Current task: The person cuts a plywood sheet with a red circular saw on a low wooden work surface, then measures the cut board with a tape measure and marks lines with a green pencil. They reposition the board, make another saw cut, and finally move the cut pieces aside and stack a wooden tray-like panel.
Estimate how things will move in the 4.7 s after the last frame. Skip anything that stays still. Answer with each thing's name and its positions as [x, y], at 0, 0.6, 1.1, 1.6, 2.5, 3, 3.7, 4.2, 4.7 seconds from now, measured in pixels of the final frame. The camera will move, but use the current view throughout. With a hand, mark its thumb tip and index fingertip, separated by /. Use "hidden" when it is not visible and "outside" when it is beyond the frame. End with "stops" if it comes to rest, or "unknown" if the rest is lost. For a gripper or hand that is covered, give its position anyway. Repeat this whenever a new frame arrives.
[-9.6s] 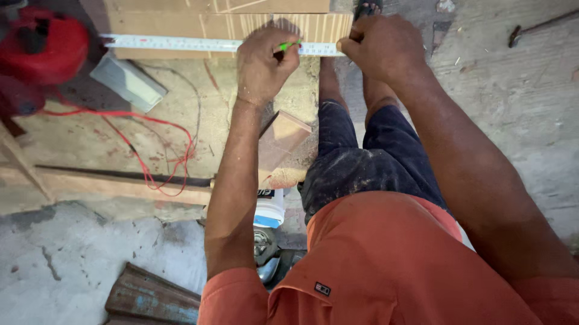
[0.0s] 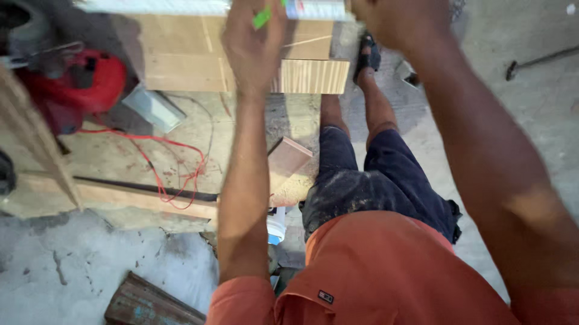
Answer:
blue tape measure with white blade: hidden [253, 72] [239, 77] [239, 82] stops
green pencil: [263, 17] [277, 88] [280, 84] [292, 88] [295, 87] stops
left hand: [280, 18]/[274, 17] [287, 83]/[283, 79] [287, 83]/[285, 79] [298, 85]/[298, 82] [302, 84]/[300, 82] stops

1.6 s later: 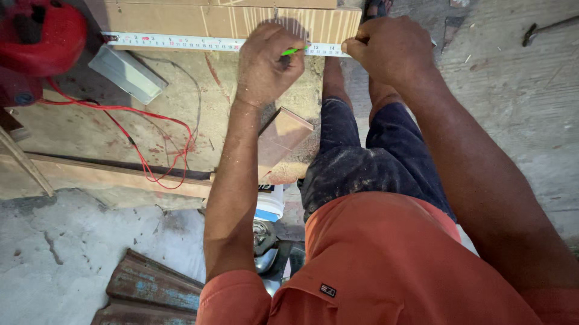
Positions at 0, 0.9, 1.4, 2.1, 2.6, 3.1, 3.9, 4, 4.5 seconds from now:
blue tape measure with white blade: [231, 45] [231, 44] [231, 44] [233, 44] [234, 46] [234, 44] [311, 122] [313, 131] [236, 148]
green pencil: [290, 51] [293, 50] [295, 49] [297, 46] [297, 49] [297, 47] [245, 122] [240, 129] [219, 160]
left hand: [297, 48]/[298, 43] [302, 47]/[300, 43] [302, 46]/[301, 42] [305, 44]/[303, 40] [305, 44]/[303, 42] [306, 43]/[303, 40] [300, 115]/[303, 106] [297, 130]/[301, 121] [224, 148]/[227, 143]
right hand: [346, 48]/[358, 41] [348, 47]/[360, 39] [347, 47]/[360, 39] [349, 47]/[362, 39] [349, 48]/[361, 40] [349, 46]/[360, 37] [341, 125]/[347, 93] [336, 135]/[338, 101] [353, 59]/[353, 44]

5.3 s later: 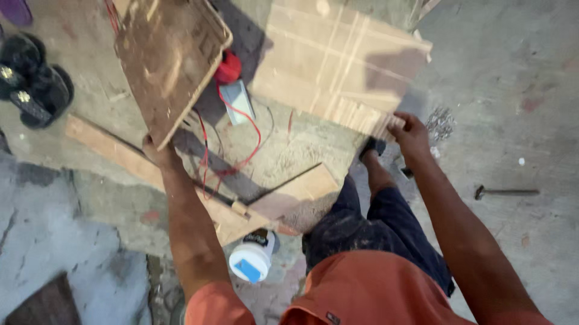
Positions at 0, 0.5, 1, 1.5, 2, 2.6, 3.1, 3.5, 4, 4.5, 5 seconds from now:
wooden T-shaped saw guide: [158, 178] [158, 178] [155, 176] [150, 174] [134, 230] [374, 102] [391, 88] [399, 93] [388, 108] [384, 108] [384, 105]
left hand: [151, 119]/[157, 121] [171, 126]/[165, 124] [179, 165]/[158, 162] [222, 189]/[195, 196] [214, 221]/[183, 235] [356, 138]/[328, 108] [367, 119]/[343, 84] [373, 126]/[351, 89] [322, 154]/[329, 120] [317, 145]/[334, 125] [319, 143]/[334, 127]
right hand: [389, 124]/[393, 115] [395, 124]/[398, 112] [404, 127]/[413, 113] [373, 174]/[376, 162] [385, 179]/[391, 173] [388, 122]/[405, 104] [373, 120]/[380, 102] [375, 123]/[380, 109] [373, 129]/[387, 109] [373, 129]/[389, 108] [368, 128]/[385, 108]

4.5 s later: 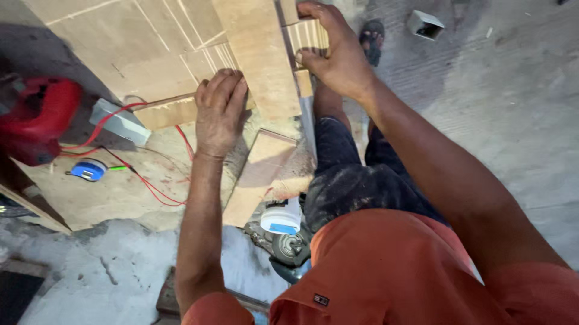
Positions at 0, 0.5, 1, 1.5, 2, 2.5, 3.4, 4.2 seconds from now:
wooden T-shaped saw guide: [258, 50] [258, 41] [263, 46] [266, 58] [267, 56] [258, 44] [251, 36] [250, 34]
gray rectangular box: [120, 123] [120, 123] [120, 123] [120, 123] [107, 129] [112, 150] stops
red power cord: [167, 194] [167, 194] [167, 194] [167, 194] [85, 158] [133, 191] stops
left hand: [250, 114]/[245, 84] [252, 110]/[251, 83] [252, 110]/[252, 84] [249, 107]/[251, 89] [136, 140]/[133, 140] [183, 109]/[179, 95] [258, 112]/[244, 89] [254, 112]/[242, 79]
right hand: [302, 54]/[302, 8] [298, 54]/[301, 8] [296, 56]/[302, 9] [295, 68]/[305, 19] [289, 66]/[302, 18] [285, 72]/[302, 19] stops

